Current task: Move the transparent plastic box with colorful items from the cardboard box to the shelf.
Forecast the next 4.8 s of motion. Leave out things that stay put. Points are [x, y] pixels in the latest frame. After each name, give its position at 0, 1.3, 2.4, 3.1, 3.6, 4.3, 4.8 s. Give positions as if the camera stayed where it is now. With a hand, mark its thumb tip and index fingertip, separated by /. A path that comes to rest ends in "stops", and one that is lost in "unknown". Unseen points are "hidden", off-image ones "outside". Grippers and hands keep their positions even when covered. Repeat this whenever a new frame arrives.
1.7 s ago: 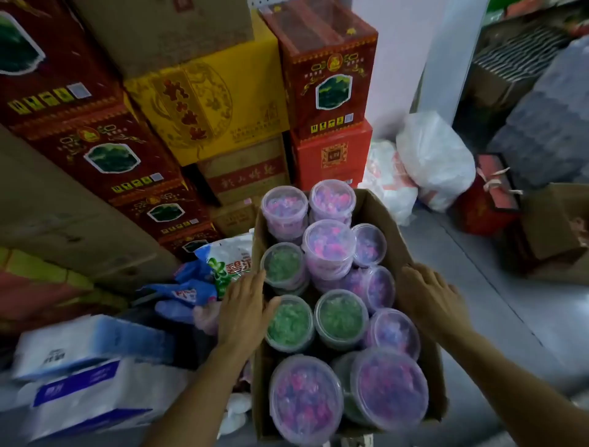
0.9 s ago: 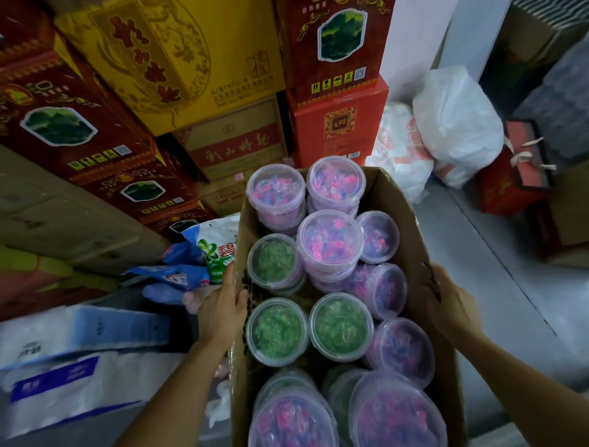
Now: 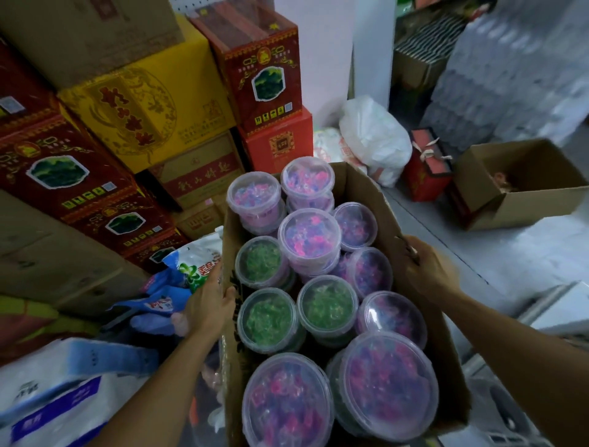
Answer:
open cardboard box of tubs: [336, 318] outside hidden hidden hidden hidden hidden
left hand: [231, 286]/[220, 258] outside unknown

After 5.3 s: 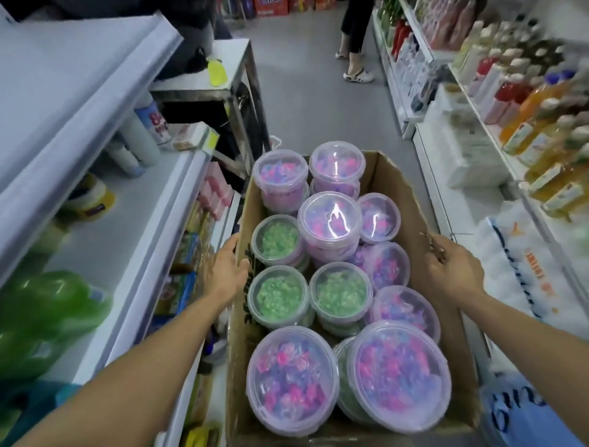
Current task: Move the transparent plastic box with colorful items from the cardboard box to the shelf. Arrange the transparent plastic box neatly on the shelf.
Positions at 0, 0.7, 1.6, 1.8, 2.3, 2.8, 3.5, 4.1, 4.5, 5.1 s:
open cardboard box of tubs: [348, 300] [314, 208] stops
clear tub of pink pods: [282, 178] [282, 178] [282, 178] [282, 178] [280, 147] [258, 162] outside hidden hidden hidden
clear tub of pink pods: [329, 224] [329, 224] [329, 224] [329, 224] [308, 159] [305, 148] [91, 224] hidden hidden hidden
left hand: [245, 256]/[235, 229] [255, 190]/[250, 174] [266, 166]/[258, 159] [275, 134]/[272, 149] [276, 144]/[273, 149] [249, 156]/[245, 164] outside unknown
right hand: [432, 251]/[425, 240] [364, 183]/[362, 177] [346, 169]/[367, 158] [302, 175]/[314, 144] [303, 162]/[305, 148] [307, 147]/[306, 130] [92, 239]/[66, 178] unknown

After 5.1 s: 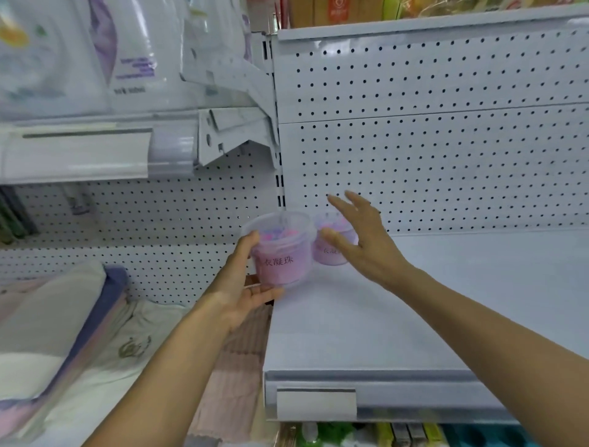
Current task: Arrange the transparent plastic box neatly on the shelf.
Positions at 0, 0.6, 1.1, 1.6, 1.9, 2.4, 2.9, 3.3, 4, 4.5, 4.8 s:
clear tub of pink pods: [281, 249] [400, 258] [388, 236] stops
left hand: [260, 233]/[266, 247] [337, 232]/[334, 214] [337, 230]/[331, 221] [413, 249]/[391, 215] outside unknown
right hand: [322, 231]/[329, 196] [408, 254]/[401, 234] [404, 236]/[393, 219] [456, 248]/[459, 221] outside unknown

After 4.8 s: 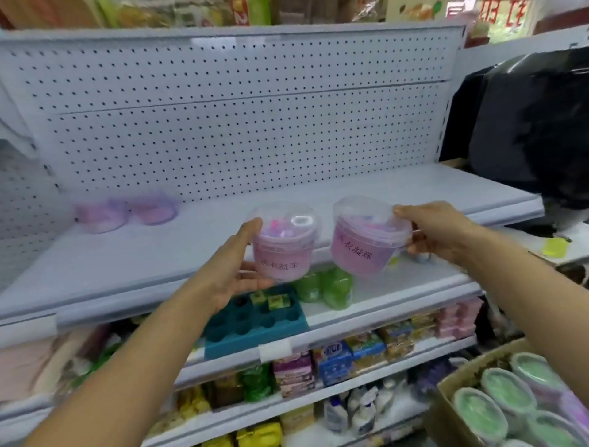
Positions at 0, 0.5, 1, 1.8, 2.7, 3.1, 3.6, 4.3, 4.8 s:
clear tub of pink pods: [283, 241] [150, 214] [141, 207] [185, 198] [259, 192] stops
clear tub of pink pods: [366, 236] [230, 217] [202, 211] hidden [211, 198] [211, 195] [205, 194] stops
left hand: [260, 220]/[263, 234] [122, 199]/[136, 219] [114, 195]/[127, 211] [160, 184]/[169, 199] [205, 192]/[207, 182] [209, 192]/[207, 182] [251, 205]/[234, 188] [457, 343]/[444, 300] outside/[581, 366]
right hand: [391, 211]/[391, 226] [243, 193]/[248, 207] [187, 204]/[204, 203] [201, 169]/[210, 188] [273, 175]/[274, 178] [268, 167]/[271, 179] [284, 198]/[286, 175] [515, 373]/[536, 342] outside

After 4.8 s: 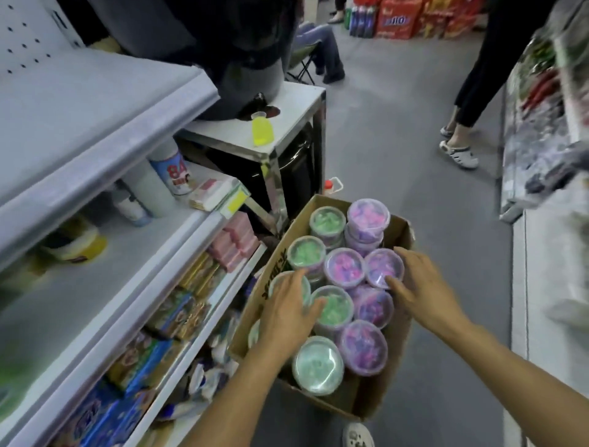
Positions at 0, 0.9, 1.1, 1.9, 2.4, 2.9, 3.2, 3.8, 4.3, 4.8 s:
clear tub of pink pods: [368, 218] [372, 215] [371, 218] outside hidden hidden hidden hidden hidden hidden
clear tub of pink pods: [345, 268] [346, 262] [344, 255] hidden hidden hidden hidden hidden hidden hidden
left hand: [324, 298]/[307, 268] [336, 259]/[330, 271] [333, 256]/[331, 267] unknown
right hand: [386, 281]/[393, 253] [386, 212]/[387, 224] [390, 216]/[389, 226] outside unknown

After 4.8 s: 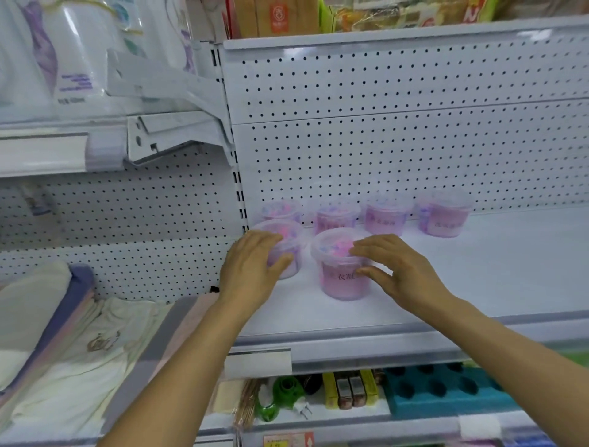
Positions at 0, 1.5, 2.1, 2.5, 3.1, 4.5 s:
left hand: [287, 255]/[279, 238] outside outside outside outside outside
right hand: [359, 268]/[352, 251] outside outside outside outside outside

